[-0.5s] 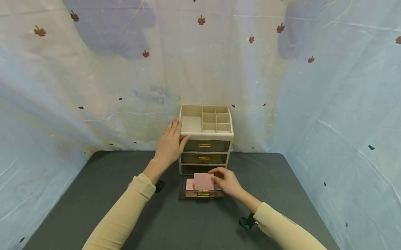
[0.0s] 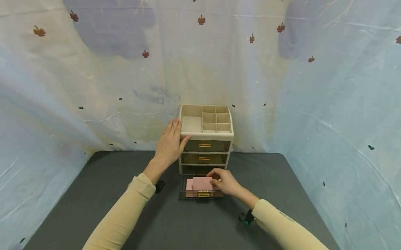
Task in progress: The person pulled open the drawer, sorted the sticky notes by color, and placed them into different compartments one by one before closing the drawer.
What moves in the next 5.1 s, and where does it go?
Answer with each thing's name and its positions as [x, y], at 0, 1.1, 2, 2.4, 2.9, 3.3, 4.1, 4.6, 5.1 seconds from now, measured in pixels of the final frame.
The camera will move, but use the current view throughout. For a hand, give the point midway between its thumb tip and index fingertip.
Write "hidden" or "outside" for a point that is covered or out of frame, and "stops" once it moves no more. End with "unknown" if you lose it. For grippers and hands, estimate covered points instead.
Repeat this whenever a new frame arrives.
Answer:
right hand: [206, 180] [205, 183] [204, 179] [204, 175] [205, 185] [203, 202] [202, 197] [201, 196] [201, 192]

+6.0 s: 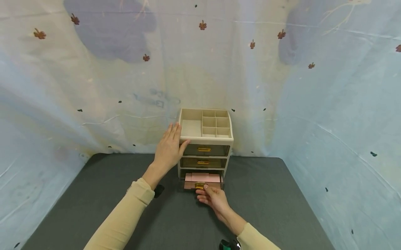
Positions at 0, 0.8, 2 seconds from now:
translucent drawer with gold handle: [201, 183] [202, 177] [202, 174]
right hand: [199, 187] [200, 180] [200, 174]

